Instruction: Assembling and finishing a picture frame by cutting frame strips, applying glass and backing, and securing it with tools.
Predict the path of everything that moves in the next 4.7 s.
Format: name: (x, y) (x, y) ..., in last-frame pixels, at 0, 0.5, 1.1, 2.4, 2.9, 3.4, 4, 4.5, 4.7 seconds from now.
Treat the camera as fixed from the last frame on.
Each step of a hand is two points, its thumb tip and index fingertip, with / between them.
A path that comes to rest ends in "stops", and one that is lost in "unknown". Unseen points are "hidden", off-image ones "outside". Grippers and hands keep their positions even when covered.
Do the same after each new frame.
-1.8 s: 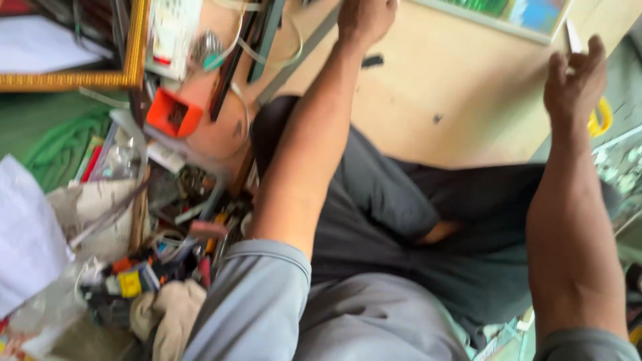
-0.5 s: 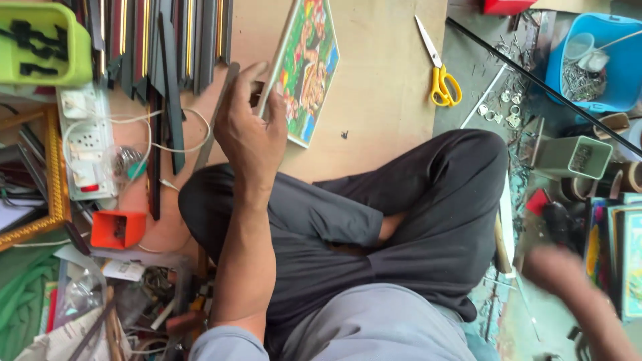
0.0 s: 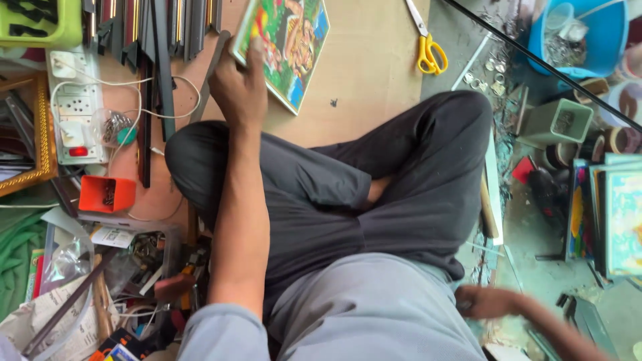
colorful picture board with grey back: (288, 45) (309, 60) (323, 41) (313, 36) (308, 27) (260, 24) (290, 53) (260, 63) (250, 77)
teal cloth: hidden (420, 181) (303, 117) (329, 188) (392, 199) (387, 70) (378, 148) (380, 189) (381, 195)
left hand: (256, 40)/(249, 36) (238, 47)/(234, 25) (251, 57)/(257, 48) (268, 55)/(267, 56) (259, 13)/(258, 12) (327, 10)/(326, 18) (254, 0)/(260, 9) (267, 83)/(237, 48) (237, 93)/(218, 59)
right hand: (462, 321)/(453, 305) (413, 120)/(411, 114) (251, 61)/(254, 18) (319, 153)/(323, 139) (336, 219)/(332, 197) (334, 45)/(350, 24) (350, 144)/(357, 124) (347, 201)/(350, 180) (367, 222)/(369, 189)

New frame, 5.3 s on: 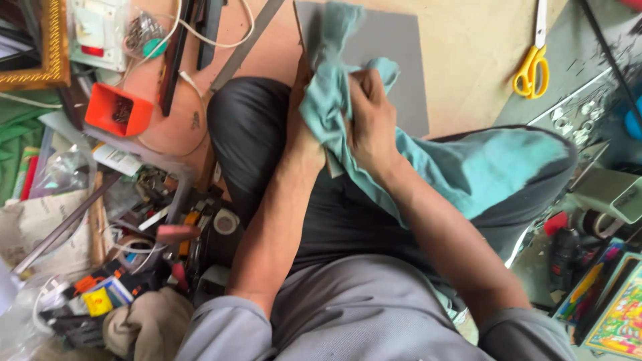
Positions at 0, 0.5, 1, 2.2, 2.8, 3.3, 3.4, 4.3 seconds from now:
colorful picture board with grey back: (376, 55) (365, 71) (387, 85) (375, 79) (362, 67) (372, 74) (373, 73) (405, 86)
teal cloth: (391, 145) (476, 134) (500, 147) (450, 144) (400, 34) (463, 55) (475, 65) (368, 194)
left hand: (322, 75)/(333, 59) (340, 66)/(334, 37) (356, 71)/(345, 35) (337, 57)/(335, 26) (328, 43)/(335, 20) (332, 51)/(335, 27) (334, 50)/(336, 26) (348, 64)/(362, 38)
right hand: (339, 104)/(340, 74) (431, 12)/(431, 2) (445, 101)/(451, 93) (447, 156)/(472, 117) outside (451, 34)/(461, 19) (451, 50)/(456, 39) (370, 197)/(377, 164)

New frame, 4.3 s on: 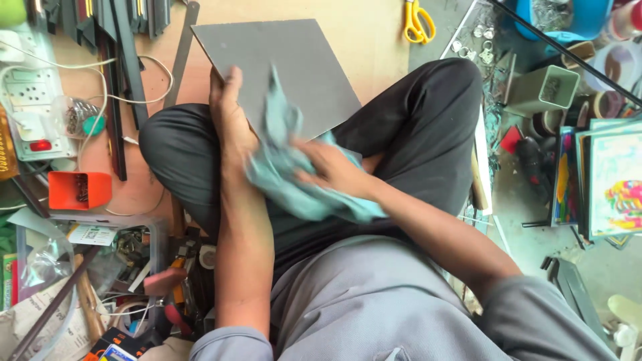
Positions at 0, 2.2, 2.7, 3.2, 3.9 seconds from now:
colorful picture board with grey back: (286, 72) (333, 47) (325, 43) (321, 52) (320, 41)
teal cloth: (296, 170) (462, 238) stops
long black frame strip: (572, 54) (572, 54) (572, 54) (522, 16) outside
left hand: (227, 72)/(234, 50) (226, 26)/(235, 22) (221, 26)/(231, 23) (219, 37)/(226, 31) (218, 17)/(230, 23)

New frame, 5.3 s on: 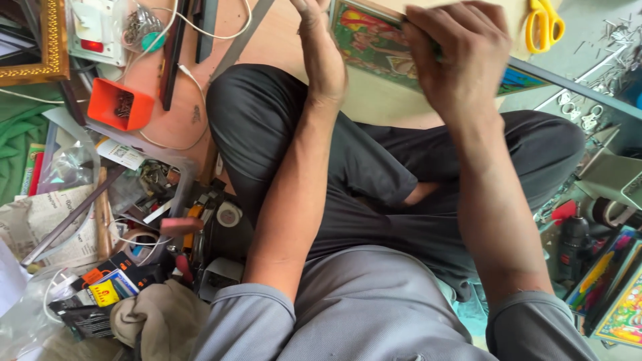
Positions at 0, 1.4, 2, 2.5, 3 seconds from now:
colorful picture board with grey back: (401, 48) (431, 60) (423, 62) (414, 57) (411, 55)
long black frame strip: (522, 68) (546, 66) (472, 64) (495, 75) (541, 84)
left hand: (297, 7)/outside outside/(330, 21) (375, 16)/outside (347, 1)/outside outside
right hand: (417, 33)/(413, 21) (548, 94)/(544, 78) (537, 100)/(537, 87) (517, 93)/(511, 85) (527, 95)/(522, 84)

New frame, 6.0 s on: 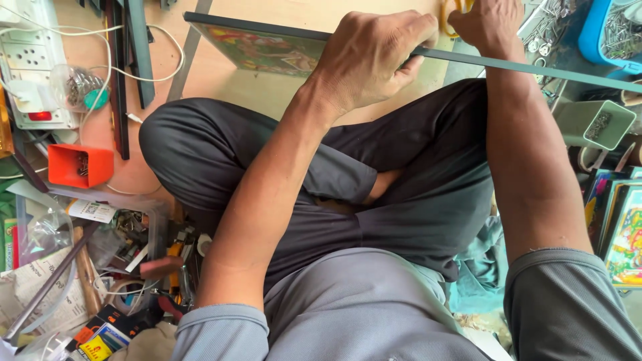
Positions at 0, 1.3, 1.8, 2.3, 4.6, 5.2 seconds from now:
colorful picture board with grey back: (296, 52) hidden hidden (292, 69) (285, 65) (312, 81)
long black frame strip: (426, 52) hidden hidden (311, 49) (290, 43) (319, 59)
yellow-handled scissors: (453, 15) (472, 151) (481, 170) (436, 173) (430, 29) (430, 29)
right hand: (468, 12)/(472, 1) (466, 190)/(486, 174) (476, 218)/(479, 203) (424, 220)/(418, 203) (408, 60)/(412, 47) (394, 71)/(398, 63)

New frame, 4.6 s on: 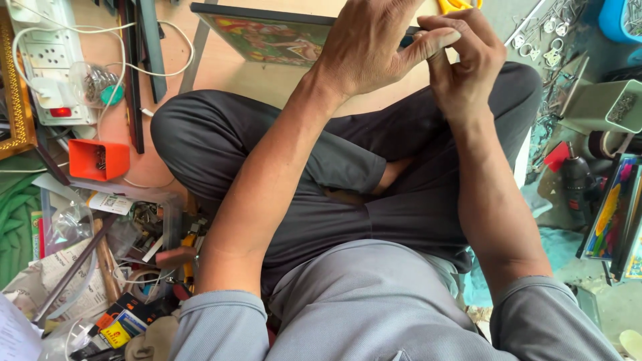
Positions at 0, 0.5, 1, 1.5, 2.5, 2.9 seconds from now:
colorful picture board with grey back: (301, 42) (328, 57) (337, 55) (360, 52) (342, 49) (341, 55)
long black frame strip: (306, 19) (335, 34) (334, 43) (347, 39) (332, 35) (328, 39)
left hand: (451, 42)/outside (321, 46)/(307, 15) (313, 53)/(313, 37) (348, 48)/(335, 25) (334, 36)/(326, 21) (328, 41)/(322, 29)
right hand: (425, 32)/(429, 19) (410, 44)/(415, 37) (426, 46)/(434, 38) (434, 48)/(446, 34) outside (617, 126)/(625, 120)

